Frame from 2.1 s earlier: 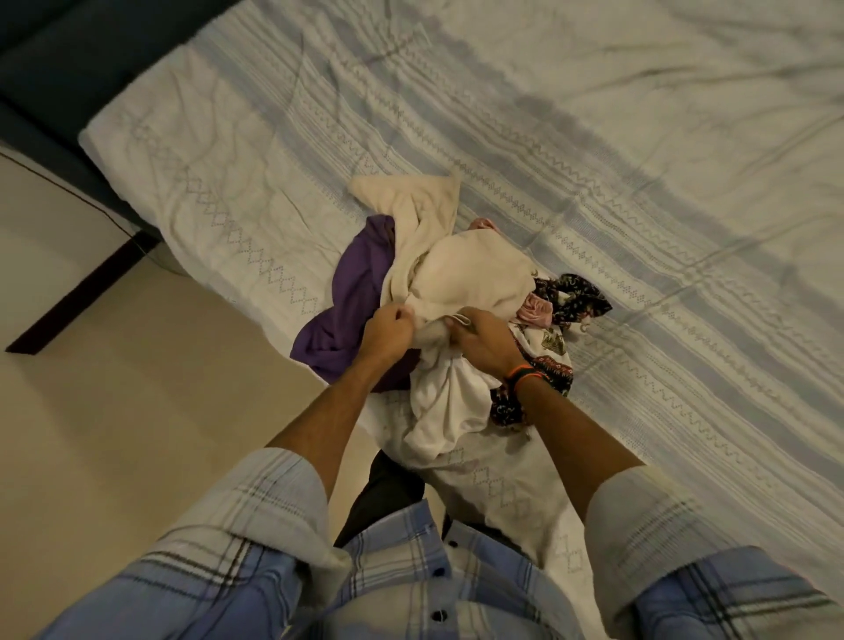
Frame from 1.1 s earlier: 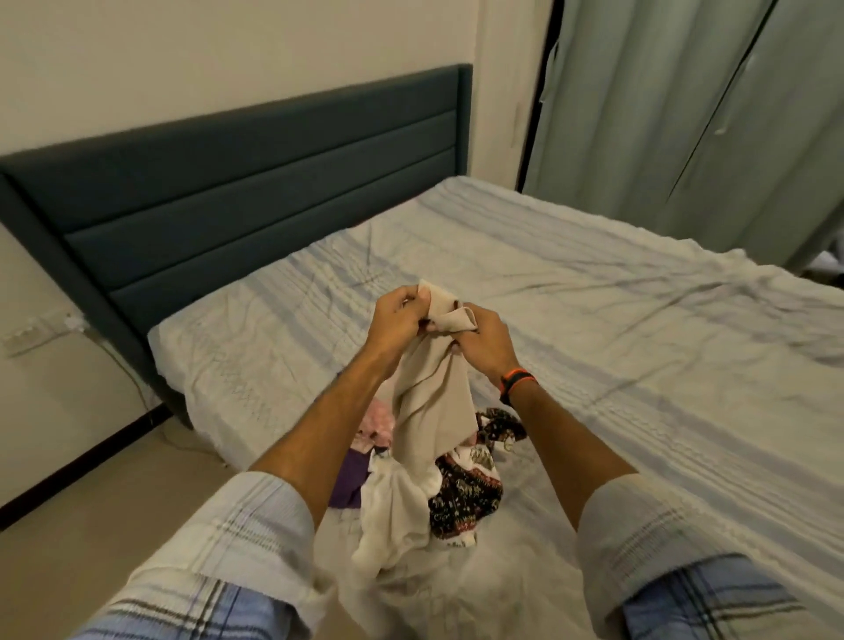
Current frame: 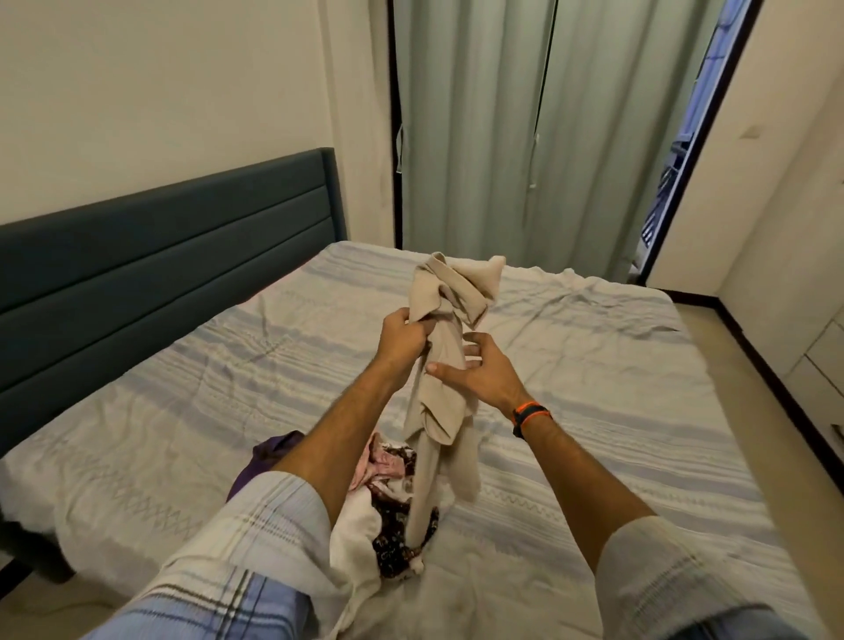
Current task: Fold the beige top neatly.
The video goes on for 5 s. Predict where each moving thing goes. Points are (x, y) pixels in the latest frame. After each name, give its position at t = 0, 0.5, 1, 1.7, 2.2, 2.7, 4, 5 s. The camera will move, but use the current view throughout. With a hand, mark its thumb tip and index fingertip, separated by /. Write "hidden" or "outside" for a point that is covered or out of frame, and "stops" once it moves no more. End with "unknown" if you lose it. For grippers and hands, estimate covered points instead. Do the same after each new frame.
beige top: (444, 383) (541, 389) (579, 406) (550, 396) (544, 398) (549, 399) (578, 375) (584, 382)
left hand: (433, 325)/(434, 320) (546, 332)/(518, 314) (585, 324)/(582, 296) (559, 267)/(547, 279) (560, 274)/(549, 287) (521, 266)/(533, 291) (543, 260)/(534, 267) (564, 258)/(550, 283)
right hand: (428, 364)/(461, 339) (562, 310)/(561, 326) (576, 301)/(576, 305) (589, 267)/(592, 292) (559, 278)/(563, 298) (582, 283)/(578, 293) (674, 247)/(700, 275) (627, 264)/(655, 287)

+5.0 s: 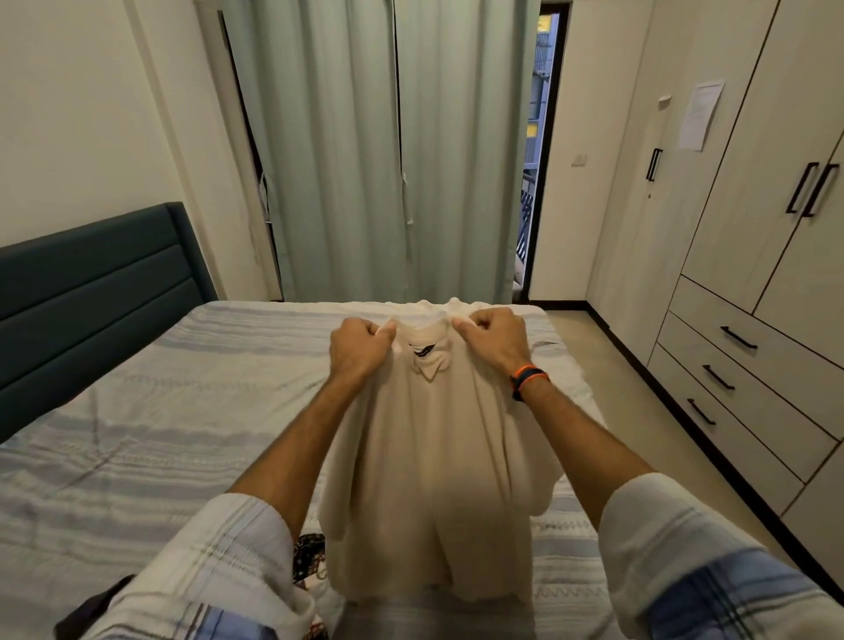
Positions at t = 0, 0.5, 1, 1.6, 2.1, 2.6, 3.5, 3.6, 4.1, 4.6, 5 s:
beige top: (433, 465) (448, 483) (445, 487) (435, 485) (424, 467) (420, 459) (412, 459) (411, 460) (407, 466) (405, 473) (417, 457)
left hand: (392, 322)/(381, 353) (417, 338)/(428, 356) (417, 364)/(432, 360) (424, 350)/(408, 360) (417, 327)/(410, 329) (421, 322)/(411, 317) (426, 321)/(415, 317) (423, 320)/(413, 317) (392, 345)/(373, 338) (389, 397)/(376, 373) (361, 338)/(355, 338)
right hand: (457, 319)/(485, 343) (426, 330)/(418, 344) (429, 355)/(432, 368) (428, 351)/(416, 355) (448, 360)/(441, 355) (450, 371)/(441, 367) (429, 392)/(429, 390) (433, 395)/(430, 389) (467, 391)/(470, 399) (487, 421)/(495, 413) (493, 377)/(496, 386)

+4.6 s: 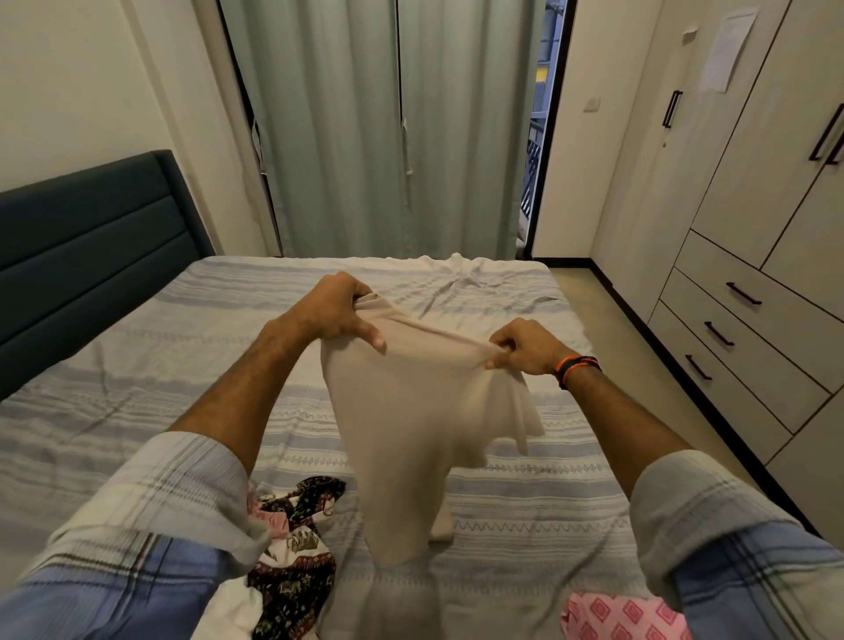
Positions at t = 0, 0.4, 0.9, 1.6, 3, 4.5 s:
beige top: (406, 416) (418, 401) (436, 342) (432, 388) (431, 272) (427, 516)
left hand: (390, 342)/(376, 318) (361, 283)/(354, 284) (354, 185)/(359, 185) (384, 281)/(365, 288) (383, 182)/(382, 182) outside
right hand: (488, 368)/(495, 360) (494, 324)/(498, 333) (519, 221)/(519, 231) (514, 314)/(520, 325) (496, 205)/(493, 207) (488, 639)/outside

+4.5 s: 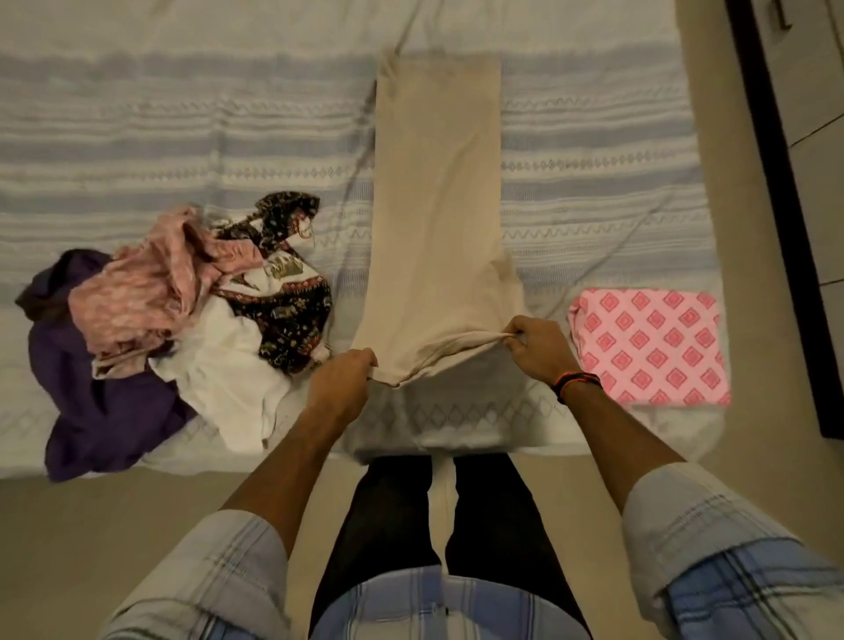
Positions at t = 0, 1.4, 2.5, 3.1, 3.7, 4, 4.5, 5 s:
beige top: (438, 231) (440, 268) (444, 278) (437, 279) stops
left hand: (357, 371)/(371, 362) (439, 379)/(436, 367) (467, 376)/(462, 334) (474, 358)/(471, 290) (472, 357)/(470, 288) (472, 357)/(471, 288) (471, 360)/(468, 287) (459, 371)/(462, 319)
right hand: (509, 342)/(506, 343) (517, 360)/(531, 351) (535, 343)/(552, 337) (501, 292)/(508, 284) (515, 286)/(515, 285) (496, 285)/(509, 277) (498, 292)/(517, 295) (514, 333)/(534, 328)

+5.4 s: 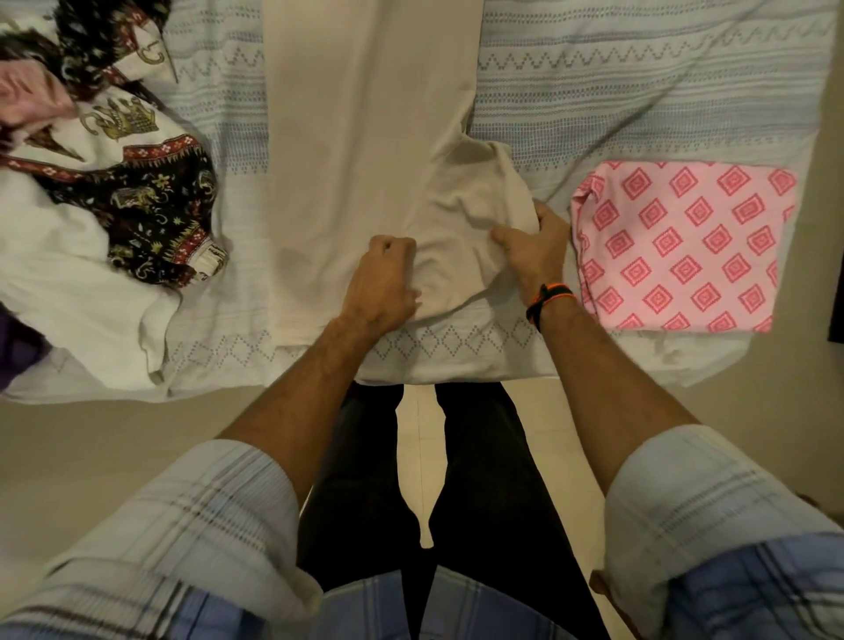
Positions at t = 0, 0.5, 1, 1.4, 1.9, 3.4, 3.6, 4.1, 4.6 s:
beige top: (372, 143) (354, 146) (359, 154) (356, 152) (357, 152) (375, 141) stops
left hand: (421, 293)/(411, 249) (361, 240)/(360, 261) (351, 277)/(344, 278) (351, 295)/(338, 291) (316, 304)/(287, 299) (335, 370)/(299, 340) (339, 332)/(302, 303) (331, 89)/(300, 72) outside
right hand: (490, 227)/(505, 207) (366, 266)/(370, 242) (426, 258)/(443, 261) (430, 275)/(444, 275) (419, 281)/(430, 284) (452, 361)/(486, 324) (453, 317)/(485, 280) (439, 95)/(470, 71) outside

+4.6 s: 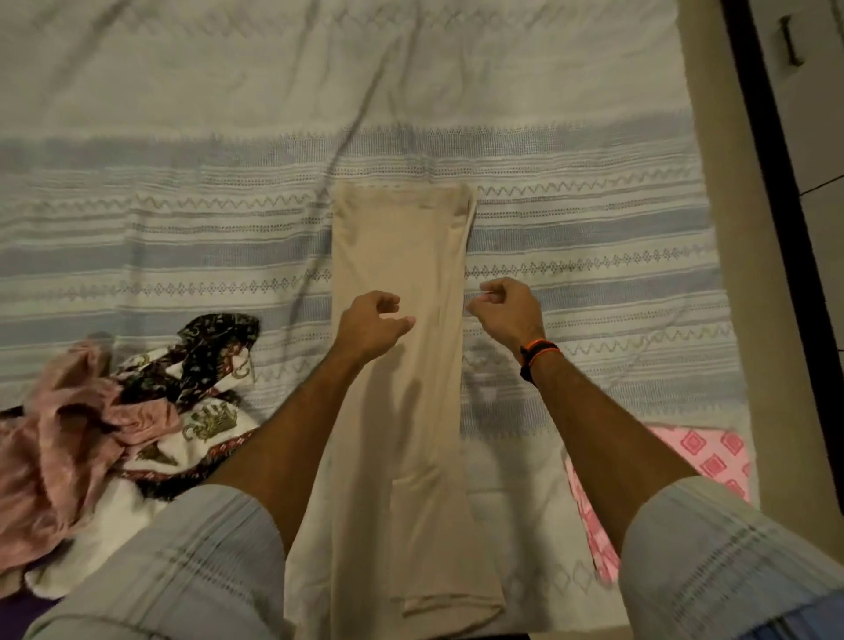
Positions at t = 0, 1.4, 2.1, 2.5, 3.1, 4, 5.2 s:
beige top: (401, 402) (396, 371) (397, 371) (398, 382) (398, 382) (396, 369) (403, 469)
left hand: (413, 317)/(395, 300) (433, 216)/(434, 204) (442, 264)/(422, 227) (417, 274)/(397, 238) (375, 281)/(348, 252) (358, 205)/(352, 203) (341, 442)/(349, 430)
right hand: (467, 301)/(482, 290) (427, 212)/(447, 204) (431, 228)/(438, 197) (441, 267)/(453, 223) (442, 266)/(456, 243) (435, 205)/(432, 201) (453, 431)/(446, 425)

